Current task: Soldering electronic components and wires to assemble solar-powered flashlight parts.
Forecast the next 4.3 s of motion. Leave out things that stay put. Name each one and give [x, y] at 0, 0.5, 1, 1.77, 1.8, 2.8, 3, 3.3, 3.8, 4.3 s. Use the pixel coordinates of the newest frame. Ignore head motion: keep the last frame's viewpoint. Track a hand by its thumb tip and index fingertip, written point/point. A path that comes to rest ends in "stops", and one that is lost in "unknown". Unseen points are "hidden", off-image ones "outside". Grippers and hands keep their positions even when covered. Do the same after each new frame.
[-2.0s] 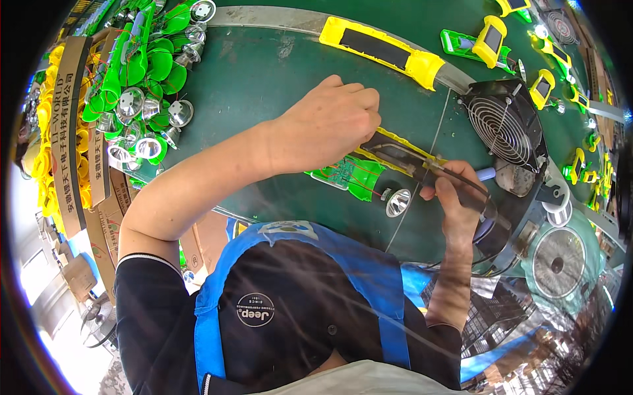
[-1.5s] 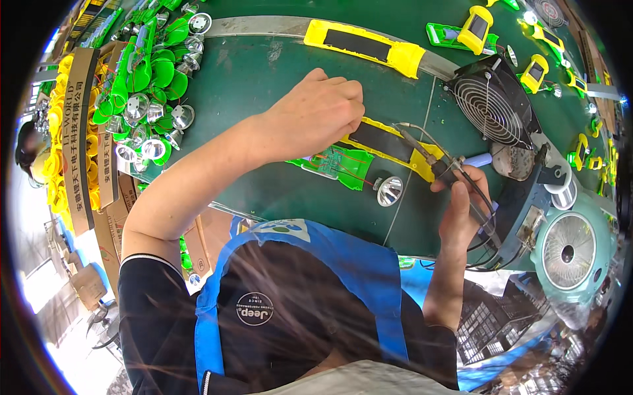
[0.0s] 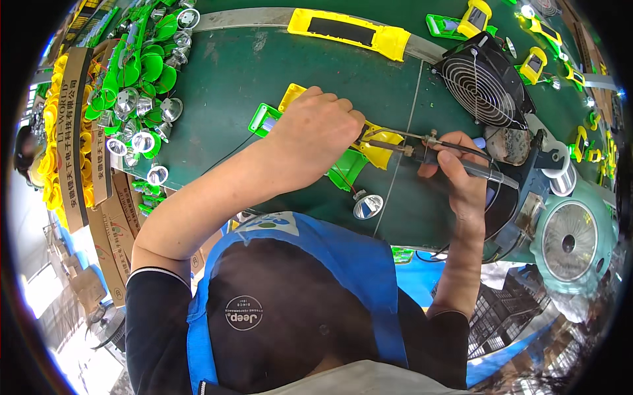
soldering iron: [440, 160] [439, 157] [444, 170] [429, 176] [431, 177] [428, 182] [426, 180] [413, 178] [408, 182] [426, 184]
left hand: [337, 133]/[341, 131] [339, 134]/[341, 131] [339, 134]/[341, 133] [342, 138]/[346, 132] [341, 138]/[346, 132] [295, 161]/[301, 160] [303, 160]/[305, 158] [306, 158]/[307, 155] stops
right hand: [439, 152]/[435, 146] [432, 152]/[432, 146] [450, 167]/[449, 158] [444, 192]/[441, 172] [445, 192]/[441, 172] [441, 190]/[439, 174] [427, 177]/[424, 166] [412, 174]/[412, 165] [406, 180]/[407, 169] [432, 184]/[429, 168]

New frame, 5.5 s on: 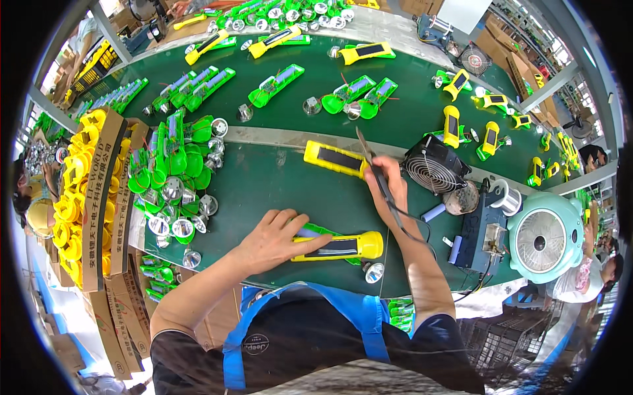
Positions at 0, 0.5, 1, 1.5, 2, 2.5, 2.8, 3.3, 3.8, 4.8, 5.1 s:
soldering iron: [381, 181] [404, 234] [399, 241] [398, 238] [408, 227] [428, 228] [430, 222] [392, 226] [396, 224] [425, 260] [444, 254]
yellow solar panel shell: [336, 248] [363, 114] [434, 113] [438, 119] stops
green flashlight body with circuit: [321, 234] [366, 121] [420, 119] [422, 127] stops
yellow solar panel shell: [338, 159] [358, 209] [357, 210] [357, 210] [357, 209] [363, 205] [368, 205] [353, 206] [352, 203] [346, 185] [346, 185]
green flashlight body with circuit: [275, 85] [275, 85] [275, 85] [275, 85] [275, 85] [275, 85] [275, 85] [275, 85] [307, 94] [342, 224] [344, 223]
pair of green flashlight bodies: [361, 96] [361, 96] [361, 96] [361, 96] [339, 110] [148, 313] [175, 331] hidden hidden hidden hidden
left hand: [295, 243]/[328, 236] [319, 143]/[334, 112] [404, 130]/[416, 101] [396, 98]/[394, 77] [354, 117]/[344, 91] [149, 314]/[142, 291] [163, 322]/[163, 323] [155, 280]/[143, 270] [314, 104]/[321, 78] [342, 215]/[349, 202] [338, 223]/[338, 218]
right hand: [367, 178]/[377, 163] [391, 232]/[402, 220] [386, 234]/[397, 220] [386, 234]/[396, 220] [401, 225]/[405, 213] [415, 217]/[415, 206] [421, 218]/[423, 205] [379, 221]/[389, 207] [384, 215]/[391, 202] [436, 262]/[437, 254] [445, 265]/[453, 254]

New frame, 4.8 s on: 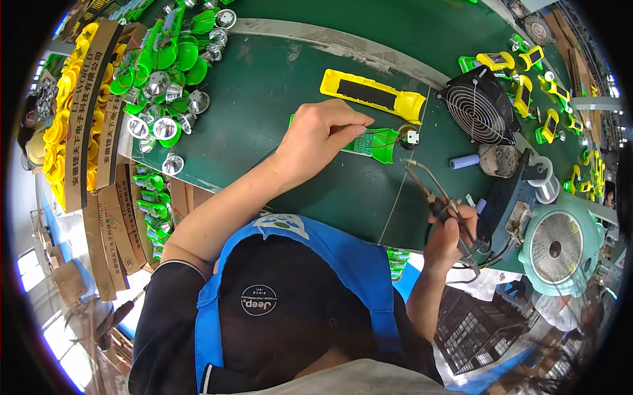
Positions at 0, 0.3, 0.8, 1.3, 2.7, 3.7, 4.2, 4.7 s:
soldering iron: [445, 215] [472, 218] [419, 191] [424, 190] [412, 115] [433, 157] [425, 159] [436, 164]
yellow solar panel shell: [372, 95] [372, 95] [372, 95] [372, 95] [362, 93] [376, 130] [373, 128] [378, 130]
green flashlight body with circuit: [356, 141] [359, 139] [359, 137] [361, 138] [349, 168] stops
left hand: [358, 130]/[370, 116] [352, 139]/[352, 133] [348, 141]/[350, 137] [347, 140]/[351, 136] [387, 147]/[385, 139] [349, 115]/[347, 113] stops
right hand: [458, 223]/[460, 213] [470, 231]/[481, 220] [417, 190]/[421, 184] [418, 194]/[426, 186] [396, 105]/[408, 95] [424, 145]/[422, 143] [419, 150]/[419, 146] [441, 161]/[438, 152]

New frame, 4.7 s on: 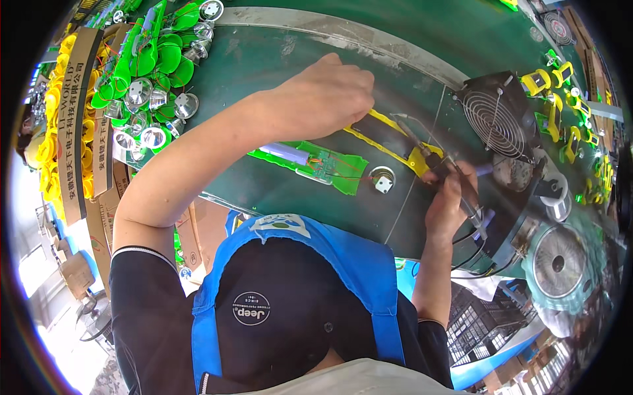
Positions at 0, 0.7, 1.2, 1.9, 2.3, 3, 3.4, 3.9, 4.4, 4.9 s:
soldering iron: [447, 176] [430, 155] [452, 185] [444, 182] [453, 187] [432, 177] [436, 176] [442, 199] [418, 199] [418, 203]
yellow solar panel shell: [386, 136] [371, 144] [359, 141] stops
left hand: [352, 116]/[347, 116] [372, 168]/[376, 164] [361, 150]/[358, 149] [362, 154]/[360, 153] [366, 156]/[362, 152] [366, 154]/[361, 150] [262, 159]/[269, 117] [321, 174]/[323, 172] [328, 169]/[326, 170] [328, 167]/[326, 168]
right hand: [453, 175]/[450, 162] [443, 161]/[440, 146] [457, 179]/[448, 170] [445, 181]/[442, 174] [462, 201]/[462, 181] [440, 185]/[440, 168] [444, 184]/[444, 167] [450, 204]/[446, 189] [417, 196]/[415, 185] [421, 204]/[421, 187]

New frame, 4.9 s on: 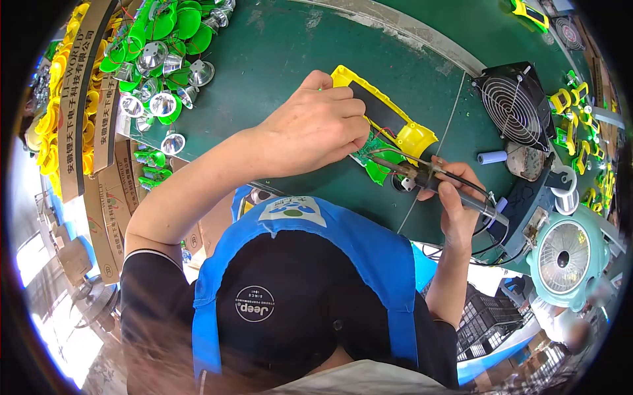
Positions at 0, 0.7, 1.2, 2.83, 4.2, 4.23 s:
soldering iron: [437, 184] [467, 191] [470, 193] [485, 194] hidden hidden
yellow solar panel shell: [383, 113] [384, 115] [363, 63] [486, 10] stops
green flashlight body with circuit: [367, 152] [367, 152] [375, 86] [476, 17] stops
bunch of green flashlight bodies: hidden hidden outside [120, 175] hidden hidden
left hand: [349, 140]/[349, 140] [365, 93]/[374, 77] [324, 79]/[339, 53] [128, 224]/[103, 180] [56, 144]/[46, 111] [55, 143]/[44, 115]
right hand: [441, 183]/[440, 168] [479, 200]/[471, 184] [480, 201]/[470, 185] [487, 187]/[483, 169] [485, 174]/[489, 162] [484, 173]/[489, 161]

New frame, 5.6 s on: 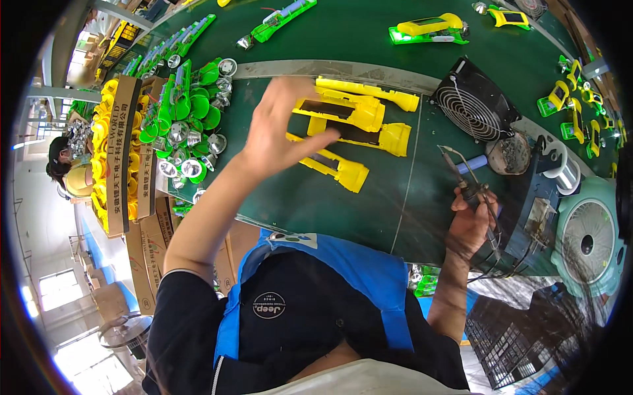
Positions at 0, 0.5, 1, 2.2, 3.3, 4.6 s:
soldering iron: [472, 195] [409, 180] [411, 135] [416, 222] [422, 218] [420, 188]
yellow solar panel shell: [326, 162] [364, 175] [356, 154] [357, 148] [357, 148] [364, 169]
green flashlight body with circuit: [282, 18] [282, 18] [275, 51] [346, 176] [349, 178] [323, 188]
left hand: [335, 143]/[326, 100] [295, 43]/[285, 22] [284, 61]/[294, 38] [341, 180]/[340, 176] [339, 181]/[338, 175] [326, 155]/[326, 151]
right hand: [486, 207]/[480, 192] [411, 195]/[423, 172] [421, 144]/[420, 132] [418, 221]/[425, 214] [427, 224]/[434, 210] [415, 189]/[426, 179]

